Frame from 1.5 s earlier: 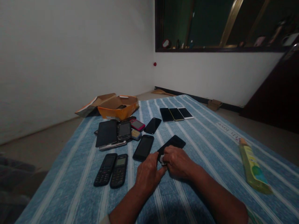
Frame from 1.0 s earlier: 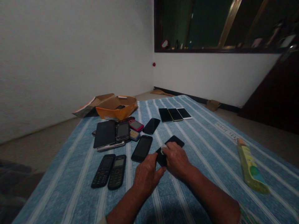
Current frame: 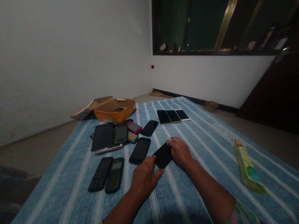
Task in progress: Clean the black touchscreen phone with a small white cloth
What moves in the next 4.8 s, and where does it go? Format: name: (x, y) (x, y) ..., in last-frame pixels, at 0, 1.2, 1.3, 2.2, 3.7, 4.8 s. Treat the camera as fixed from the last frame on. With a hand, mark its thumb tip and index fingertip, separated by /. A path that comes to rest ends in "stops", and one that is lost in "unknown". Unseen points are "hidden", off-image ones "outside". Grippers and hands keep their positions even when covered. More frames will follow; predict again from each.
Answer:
small white cloth: (169, 142) (159, 151) (158, 152) (174, 141) (156, 164) (160, 168)
right hand: (172, 146)/(167, 145) (162, 156)/(159, 154) (161, 158)/(158, 156) (178, 145)/(173, 145) (160, 171)/(156, 172) (165, 172)/(162, 175)

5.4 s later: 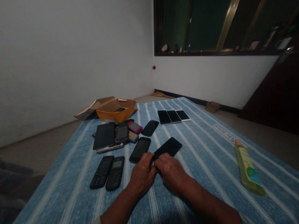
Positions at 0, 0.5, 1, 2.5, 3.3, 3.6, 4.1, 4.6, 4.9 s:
small white cloth: (158, 166) (158, 165) (157, 161) hidden hidden (153, 152) (167, 143) (171, 141) (172, 141)
left hand: (154, 164)/(157, 157) (156, 166)/(157, 158) (156, 166)/(157, 158) (156, 169)/(156, 154) (155, 165)/(152, 150) (158, 167)/(154, 151) (158, 169)/(153, 152) (157, 170)/(155, 154) (157, 169)/(155, 155)
right hand: (160, 167)/(155, 168) (160, 164)/(157, 163) (162, 170)/(157, 167) (155, 166)/(153, 168) (151, 159)/(151, 159) (157, 154)/(155, 156) (171, 144)/(167, 147) (175, 142)/(171, 143) (175, 142)/(171, 144)

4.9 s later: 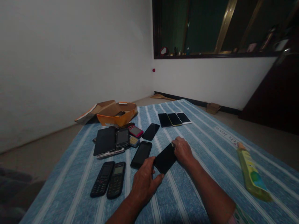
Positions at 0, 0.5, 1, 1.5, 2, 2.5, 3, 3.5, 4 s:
small white cloth: (173, 144) (173, 144) (173, 145) (175, 147) (180, 153) hidden hidden hidden hidden
left hand: (159, 175)/(157, 160) (158, 175)/(157, 160) (158, 177)/(157, 161) (157, 178)/(157, 162) (156, 178)/(156, 163) (156, 176)/(156, 162) (156, 175)/(157, 163) (153, 175)/(157, 162) (154, 175)/(157, 163)
right hand: (177, 146)/(173, 147) (177, 146)/(172, 148) (176, 146)/(173, 149) (179, 149)/(176, 150) (183, 154)/(180, 157) (181, 160)/(176, 161) (167, 176)/(162, 175) (161, 178)/(156, 181) (173, 165)/(168, 168)

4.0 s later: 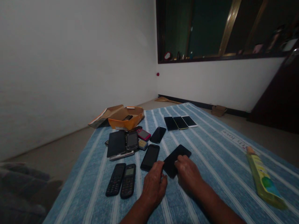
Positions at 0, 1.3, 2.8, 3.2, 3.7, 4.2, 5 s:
small white cloth: hidden hidden hidden hidden (160, 165) (167, 165) (169, 167)
left hand: (163, 176)/(166, 165) (162, 173)/(162, 159) (164, 175)/(165, 163) (165, 175)/(164, 162) (157, 169)/(158, 158) (158, 170)/(159, 159) (159, 171)/(160, 159)
right hand: (182, 167)/(177, 170) (161, 168)/(160, 168) (181, 150)/(177, 152) (173, 158)/(170, 160) (162, 169)/(159, 171) (169, 176)/(164, 178) (171, 178)/(166, 181)

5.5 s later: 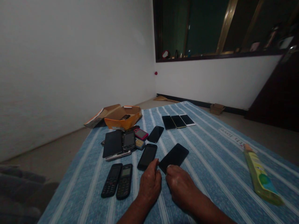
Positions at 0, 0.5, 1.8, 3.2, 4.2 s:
small white cloth: (169, 167) (160, 164) (176, 147) (169, 155) (166, 158)
right hand: (173, 179)/(167, 184) (164, 171)/(160, 172) (180, 149)/(176, 152) (171, 160)/(169, 163) (167, 170)/(164, 171)

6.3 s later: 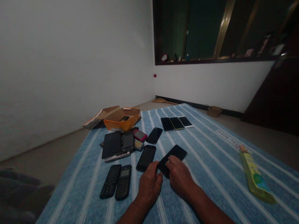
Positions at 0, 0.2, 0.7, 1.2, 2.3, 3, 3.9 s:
small white cloth: (169, 159) (167, 160) (166, 162) (169, 159) (167, 164) (163, 165) (163, 175)
left hand: (159, 174)/(160, 163) (159, 174)/(160, 163) (159, 174)/(161, 164) (159, 174)/(161, 164) (158, 173)/(161, 164) (160, 173)/(162, 164) (161, 175)/(164, 168)
right hand: (171, 170)/(166, 170) (169, 173)/(163, 173) (169, 172)/(163, 174) (173, 171)/(165, 171) (166, 176)/(161, 178) (167, 176)/(160, 178) (169, 178)/(156, 164)

